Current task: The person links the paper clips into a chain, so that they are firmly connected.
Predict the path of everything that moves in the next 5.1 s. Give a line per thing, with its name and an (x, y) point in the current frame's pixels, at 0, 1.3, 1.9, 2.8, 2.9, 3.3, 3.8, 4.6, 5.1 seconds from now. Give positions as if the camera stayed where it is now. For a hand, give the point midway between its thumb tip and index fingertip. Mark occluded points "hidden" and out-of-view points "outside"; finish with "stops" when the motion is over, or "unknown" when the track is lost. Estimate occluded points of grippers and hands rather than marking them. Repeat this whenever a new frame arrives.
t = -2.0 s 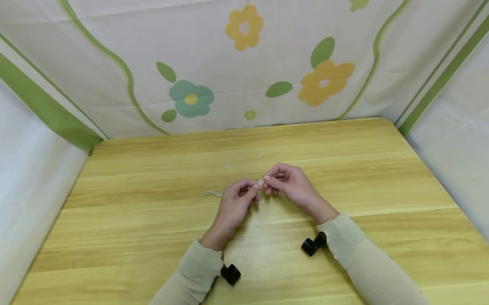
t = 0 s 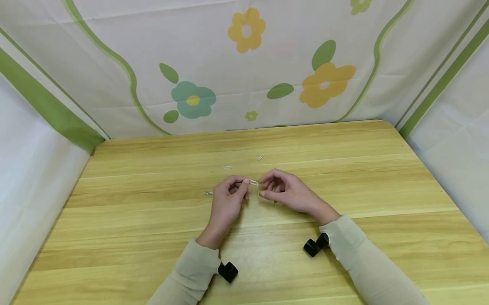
white paper clip chain: (210, 192) (210, 194) (182, 185) (234, 176) (240, 177) (247, 181) (253, 185) (254, 189) (254, 190)
white paper clip: (254, 182) (259, 177) (161, 155) (238, 163) (243, 164) (248, 169) hidden hidden hidden
white paper clip: (260, 158) (260, 158) (261, 160) (265, 164) (265, 165) (264, 170) stops
left hand: (249, 183) (256, 184) (157, 159) (236, 165) (241, 166) (246, 171) (257, 175) (260, 176) (262, 176)
right hand: (260, 190) (260, 179) (260, 158) (265, 164) (265, 166) (265, 171) stops

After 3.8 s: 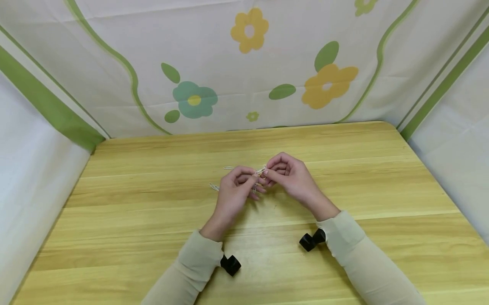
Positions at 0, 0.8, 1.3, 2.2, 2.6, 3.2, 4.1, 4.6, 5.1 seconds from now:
white paper clip chain: (254, 186) (256, 190) (256, 191) (256, 191) (221, 188) (223, 187) (224, 188) (223, 186) (253, 180)
left hand: (259, 176) (262, 177) (264, 177) (266, 180) (268, 181) (266, 182) (269, 183) (264, 179) (258, 179)

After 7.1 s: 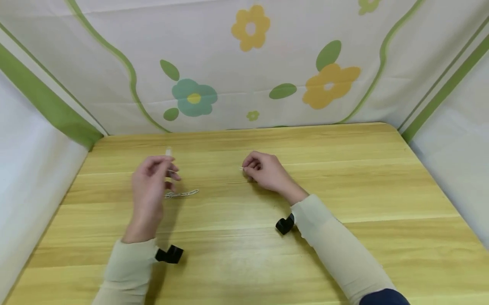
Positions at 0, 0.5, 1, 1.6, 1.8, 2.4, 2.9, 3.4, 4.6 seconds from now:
white paper clip chain: (176, 194) (209, 193) (216, 193) (216, 193) (215, 193) (216, 193) (217, 193) (221, 191) (262, 180)
white paper clip: (169, 153) (255, 169) hidden hidden hidden hidden hidden hidden hidden
white paper clip: (242, 169) (267, 172) (266, 173) (263, 174) (262, 174) (269, 168) (272, 169) (272, 171) (268, 173)
left hand: (172, 159) (255, 176) (264, 175) (261, 175) (260, 175) (263, 178) (266, 180) stops
right hand: (243, 169) (267, 170) (270, 174) (266, 176) (266, 176) (269, 170) (273, 169) (273, 168) (271, 173)

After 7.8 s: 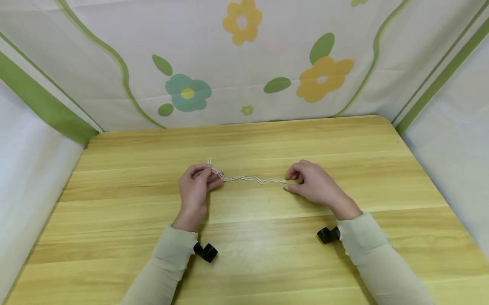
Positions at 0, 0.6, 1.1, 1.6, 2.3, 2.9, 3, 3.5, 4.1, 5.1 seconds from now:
white paper clip chain: (244, 178) (234, 169) (242, 171) (260, 191) (262, 188) (256, 188) stops
left hand: (209, 166) (177, 162) (200, 154) (255, 171) (262, 174) (260, 172) (261, 173) (259, 171) (256, 170) (261, 174)
right hand: (287, 185) (291, 174) (290, 160) (272, 164) (270, 162) (269, 163) (270, 163) (265, 168) (271, 160) (269, 161)

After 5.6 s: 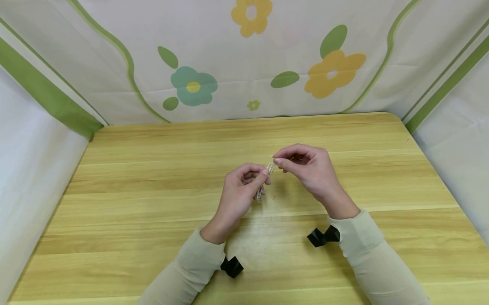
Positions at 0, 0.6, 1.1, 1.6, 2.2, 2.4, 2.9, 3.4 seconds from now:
white paper clip chain: (262, 187) (263, 190) (262, 192) (259, 188) (266, 188) (265, 186) (266, 173) (266, 167)
left hand: (269, 173) (269, 175) (270, 178) (266, 174) (260, 177) (258, 179) (252, 165) (249, 157)
right hand: (277, 159) (276, 159) (271, 163) (270, 170) (279, 176) (280, 172) (280, 163) (279, 155)

